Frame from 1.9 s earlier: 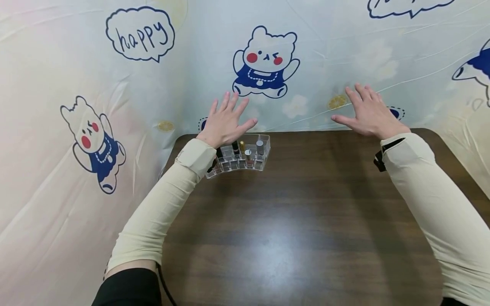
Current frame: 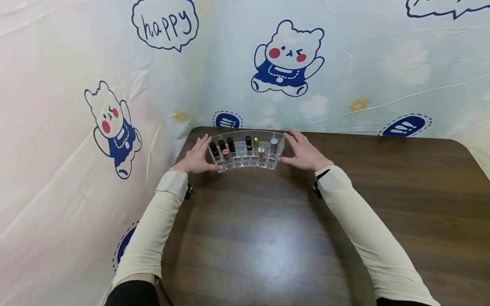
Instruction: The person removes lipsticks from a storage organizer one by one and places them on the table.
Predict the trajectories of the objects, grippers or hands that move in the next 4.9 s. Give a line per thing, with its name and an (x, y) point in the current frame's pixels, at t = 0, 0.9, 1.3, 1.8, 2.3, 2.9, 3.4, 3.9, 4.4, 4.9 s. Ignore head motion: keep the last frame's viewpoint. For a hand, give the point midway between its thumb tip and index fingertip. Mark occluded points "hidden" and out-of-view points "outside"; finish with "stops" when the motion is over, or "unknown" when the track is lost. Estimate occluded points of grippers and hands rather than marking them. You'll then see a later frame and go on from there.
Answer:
clear acrylic lipstick organizer: (246, 151) (243, 152) (244, 152) (244, 152) (244, 151) (246, 152) (247, 152) (251, 152) (255, 154) (261, 155)
lavender-capped lipstick: (274, 145) (273, 146) (274, 146) (273, 146) (274, 146) (276, 147) (278, 148) (282, 148) (287, 150) (292, 151)
silver-topped reddish lipstick: (261, 154) (261, 155) (261, 154) (261, 155) (261, 154) (263, 156) (265, 157) (269, 157) (274, 158) (279, 159)
right hand: (275, 146) (264, 148) stops

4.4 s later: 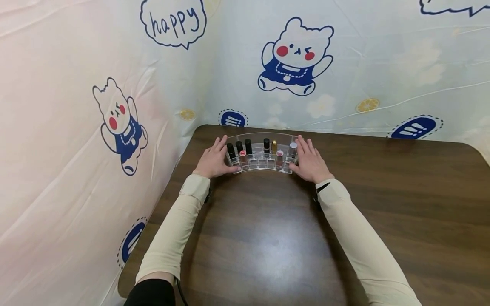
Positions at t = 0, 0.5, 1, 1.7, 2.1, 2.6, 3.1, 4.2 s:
clear acrylic lipstick organizer: (261, 153) (267, 155) (273, 156) (280, 157) (283, 158) (289, 161) (294, 164) (300, 171)
lavender-capped lipstick: (292, 150) (298, 151) (305, 151) (313, 153) (317, 155) (323, 158) (329, 163) (337, 172)
silver-topped reddish lipstick: (279, 158) (284, 158) (291, 160) (299, 162) (303, 164) (308, 166) (314, 171) (320, 180)

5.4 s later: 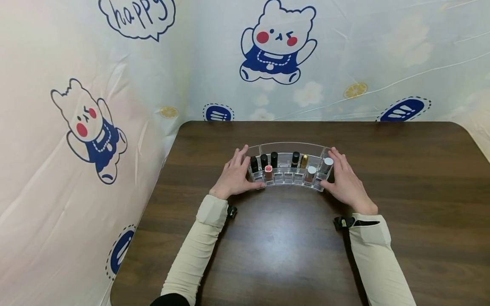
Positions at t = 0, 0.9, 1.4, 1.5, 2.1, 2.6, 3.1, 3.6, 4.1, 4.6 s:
right hand: (319, 166) (322, 163) (332, 158) (330, 159) (321, 163) stops

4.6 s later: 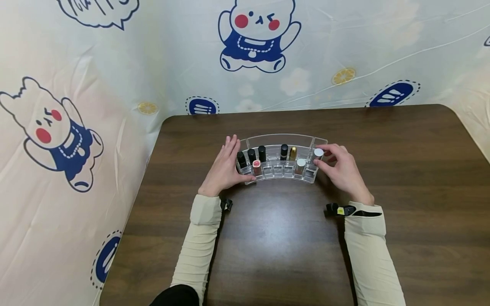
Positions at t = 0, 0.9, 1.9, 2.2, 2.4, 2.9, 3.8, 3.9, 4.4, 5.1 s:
lavender-capped lipstick: (317, 156) (319, 153) (322, 152) (325, 151) (326, 151) (330, 150) (340, 150) (340, 151) (344, 151) (339, 153)
right hand: (310, 155) (312, 152) (316, 150) (318, 149) (319, 149) (323, 149) (333, 148) (333, 148) (337, 149) (333, 150)

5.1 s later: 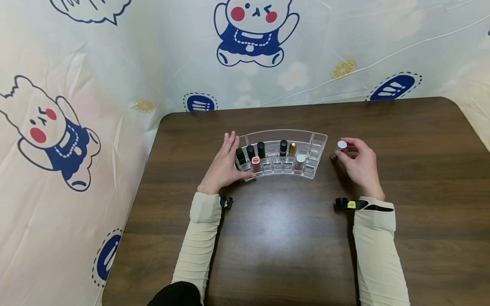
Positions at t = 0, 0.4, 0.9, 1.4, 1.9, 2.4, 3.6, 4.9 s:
right hand: (333, 145) (331, 146) (331, 145) (331, 146) (330, 147) (330, 146) (317, 144) (295, 160)

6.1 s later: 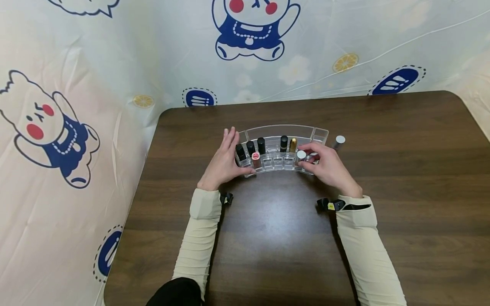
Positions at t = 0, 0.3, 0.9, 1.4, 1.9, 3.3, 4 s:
silver-topped reddish lipstick: (300, 158) (301, 158) (301, 158) (301, 158) (301, 158) (303, 156) (315, 149)
right hand: (292, 157) (291, 157) (291, 157) (292, 157) (291, 157) (295, 155) (308, 148)

